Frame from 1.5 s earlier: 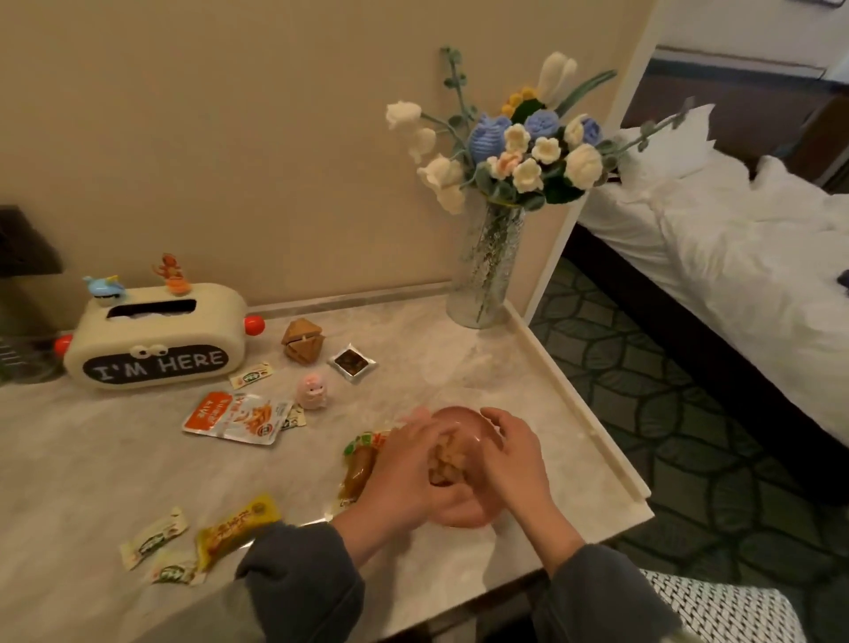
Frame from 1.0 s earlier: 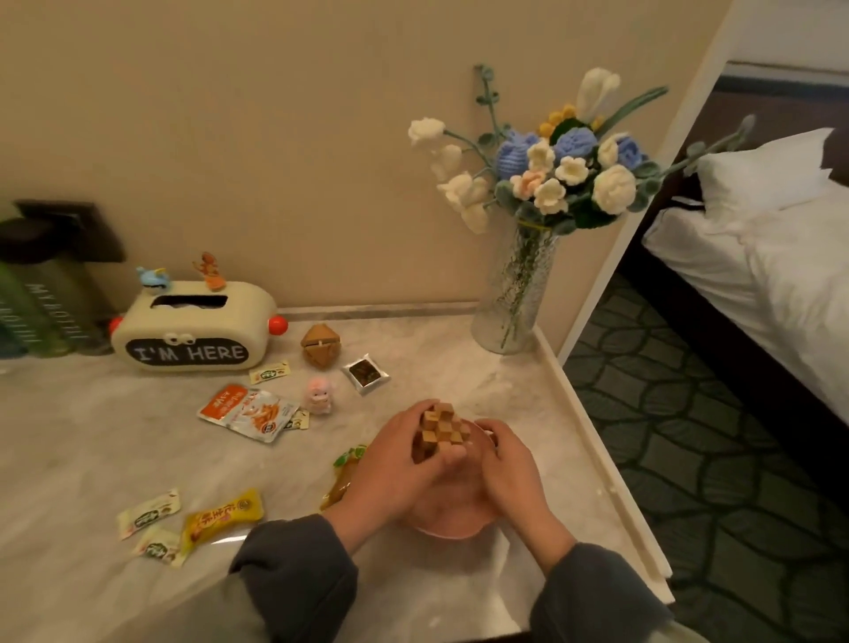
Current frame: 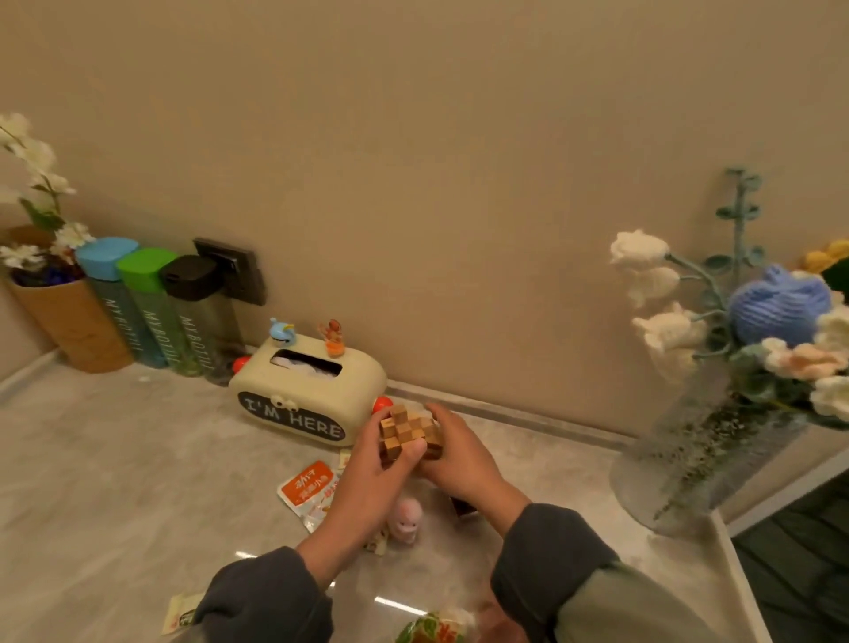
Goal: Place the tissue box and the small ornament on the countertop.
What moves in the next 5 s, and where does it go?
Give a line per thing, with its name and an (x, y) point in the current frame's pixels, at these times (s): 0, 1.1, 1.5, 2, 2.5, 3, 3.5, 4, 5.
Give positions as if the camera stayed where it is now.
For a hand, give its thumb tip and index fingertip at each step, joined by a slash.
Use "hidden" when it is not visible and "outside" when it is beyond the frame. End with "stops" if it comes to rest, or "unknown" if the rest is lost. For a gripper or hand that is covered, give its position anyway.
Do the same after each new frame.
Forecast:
interlocking wooden block puzzle: (405, 432) (537, 438) stops
faceted wooden puzzle: (432, 436) (570, 447) (584, 449) stops
small pink figurine: (406, 520) (406, 520) (406, 520) (412, 509) (438, 467) (489, 429) (488, 421) (494, 428) (494, 428)
left hand: (423, 441)/(397, 402) (540, 460)/(532, 407) (472, 491)/(468, 444) (426, 525)/(422, 490) (459, 493)/(447, 456) (503, 451)/(495, 423) (501, 440)/(498, 415) (477, 460)/(467, 417) outside
right hand: (404, 458)/(420, 404) (572, 463)/(589, 419) (509, 473)/(520, 422) (440, 525)/(436, 470) (470, 499)/(456, 472) (519, 478)/(509, 458) (513, 471)/(507, 447) (508, 482)/(495, 466) outside

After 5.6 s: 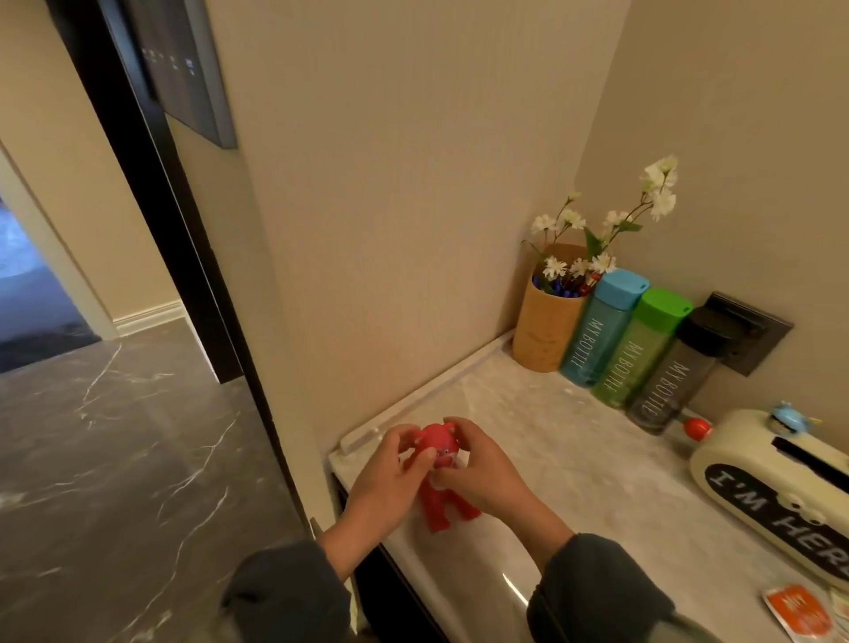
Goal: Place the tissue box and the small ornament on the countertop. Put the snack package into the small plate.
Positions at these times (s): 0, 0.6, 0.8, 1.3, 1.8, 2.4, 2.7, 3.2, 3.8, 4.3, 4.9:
red bear toy: (440, 471) (519, 454) (601, 478) outside outside outside outside stops
orange and white snack pouch: (804, 615) (804, 615) (804, 615) (804, 615) (804, 615) (804, 615) (804, 615) outside outside outside outside
left hand: (434, 451)/(427, 431) (517, 429)/(507, 408) (597, 448)/(588, 424) outside outside outside outside outside outside outside outside
right hand: (432, 473)/(442, 417) (503, 447)/(525, 394) (580, 464)/(611, 411) outside outside outside outside outside outside outside outside

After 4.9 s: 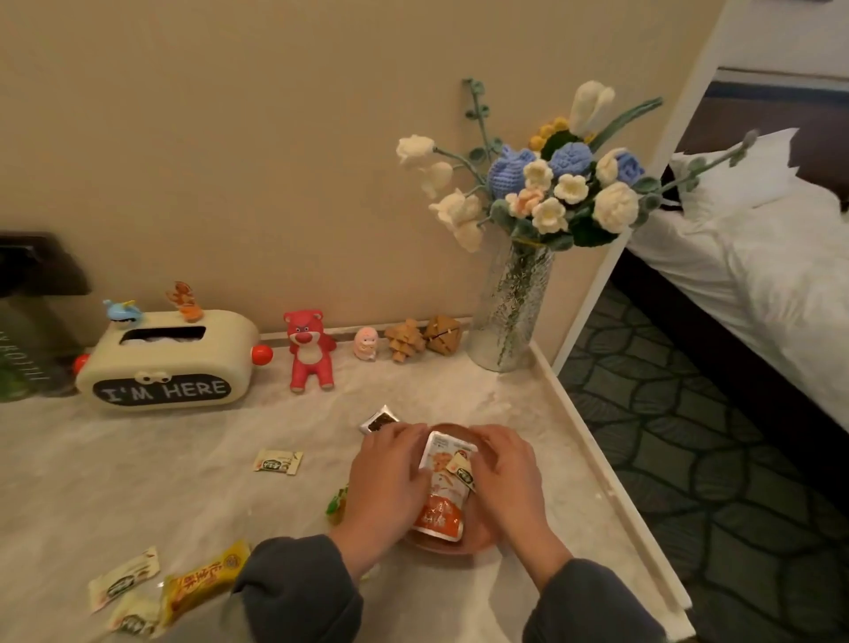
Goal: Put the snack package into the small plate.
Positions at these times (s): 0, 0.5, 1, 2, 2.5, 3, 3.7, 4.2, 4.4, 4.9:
orange and white snack pouch: (446, 488) (453, 497) (494, 469) stops
small cream and green candy packet: (460, 467) hidden hidden (489, 518) stops
small cream and green candy packet: (279, 461) (279, 461) (279, 461) (279, 461) (279, 461) (279, 461) (270, 461) (288, 460) (333, 456) (502, 487)
silver-edged dark snack packet: (381, 422) (381, 422) (381, 422) (412, 389) (468, 468) stops
brown snack in clear and green wrapper: (337, 505) (337, 505) (337, 505) (377, 475) (446, 502) (441, 517) stops
yellow snack bar: (206, 581) (206, 581) (206, 581) (206, 581) (206, 581) (206, 581) (232, 566) (231, 524) (268, 510) (450, 507)
left hand: (429, 458)/(430, 412) (486, 537)/(449, 425) (408, 527)/(377, 427) (415, 483)/(372, 433) (458, 481)/(431, 445) (394, 469)/(367, 430) (254, 567)/(221, 517) (236, 530)/(232, 509) (284, 522)/(275, 502) (449, 530)/(452, 490)
right hand: (473, 445)/(468, 426) (466, 442)/(453, 424) (420, 443)/(428, 404) (411, 386)/(409, 354) (479, 454)/(469, 433) (405, 439)/(390, 420) (266, 466)/(275, 436) (274, 465)/(278, 446) (322, 451)/(337, 427) (491, 488)/(492, 477)

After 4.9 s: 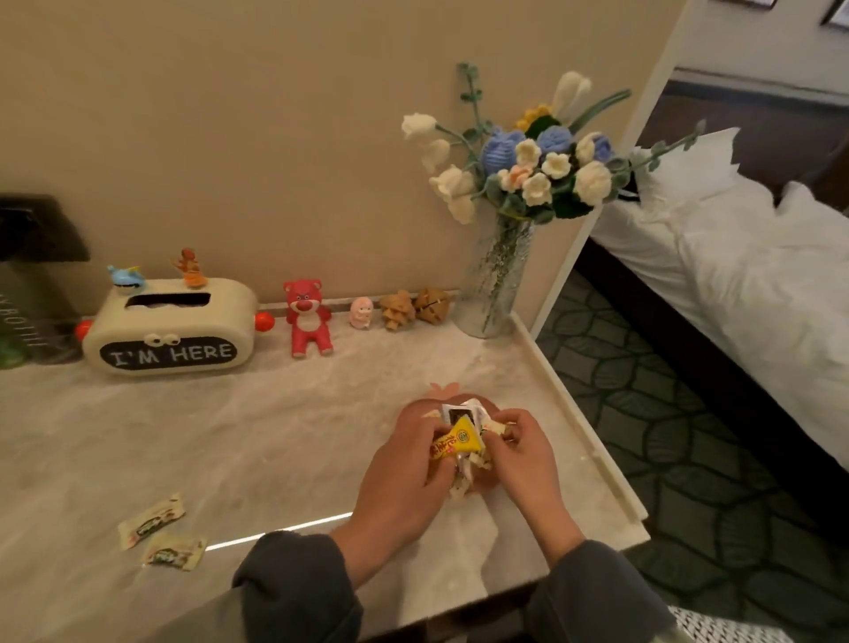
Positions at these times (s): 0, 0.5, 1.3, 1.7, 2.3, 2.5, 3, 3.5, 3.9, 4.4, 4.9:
yellow snack bar: (455, 440) (483, 436) (469, 441) stops
small cream and green candy packet: (151, 521) (151, 521) (151, 521) (168, 516) (171, 511) (184, 508) (282, 453) (424, 404) (449, 407) (104, 419) (104, 419)
small cream and green candy packet: (174, 553) (174, 553) (174, 553) (187, 538) (185, 528) (204, 507) (313, 446) (462, 397) (485, 398) (134, 409) (134, 409)
left hand: (455, 458)/(457, 425) (484, 436)/(475, 406) (272, 480)/(260, 451) (146, 526)/(148, 492) (157, 514)/(167, 487) (166, 513)/(174, 495) (274, 454)/(286, 438) (426, 412)/(436, 386) (463, 402)/(466, 395) (441, 415)/(432, 398) (409, 434)/(378, 410)
right hand: (486, 429)/(488, 419) (507, 426)/(496, 414) (307, 447)/(290, 429) (161, 569)/(181, 529) (168, 548)/(182, 519) (178, 529)/(190, 501) (302, 455)/(291, 440) (468, 403)/(459, 386) (488, 402)/(483, 396) (490, 396)/(483, 383) (471, 410)/(456, 406)

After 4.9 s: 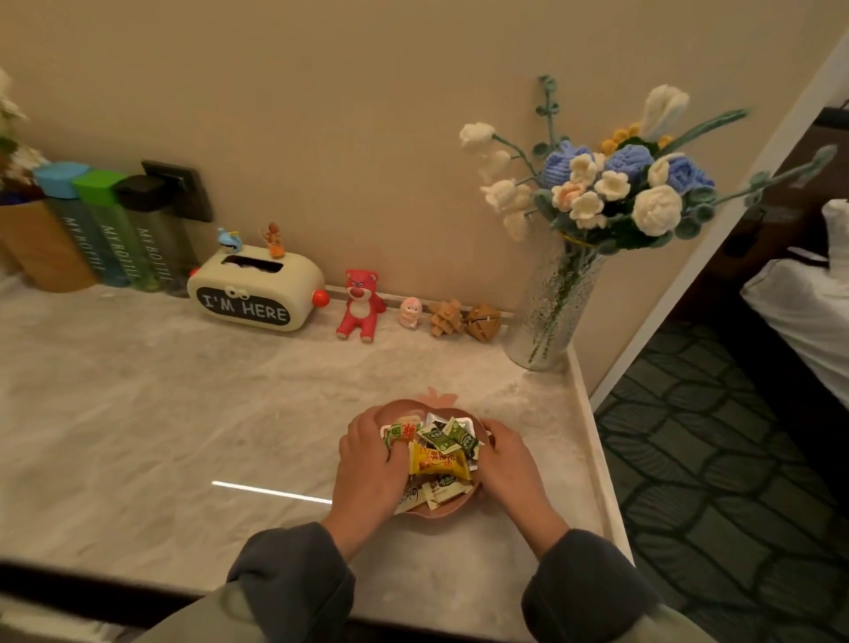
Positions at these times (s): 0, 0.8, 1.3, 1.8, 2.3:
small pink plate: (428, 457) (148, 391) (40, 350) (40, 327) (63, 315)
left hand: (396, 434)/(377, 402) (99, 372)/(89, 359) outside (2, 307)/(9, 304) (21, 295)/(28, 291)
right hand: (473, 433)/(462, 426) (201, 373)/(181, 378) (101, 337)/(84, 336) (84, 310)/(77, 302) (115, 305)/(110, 295)

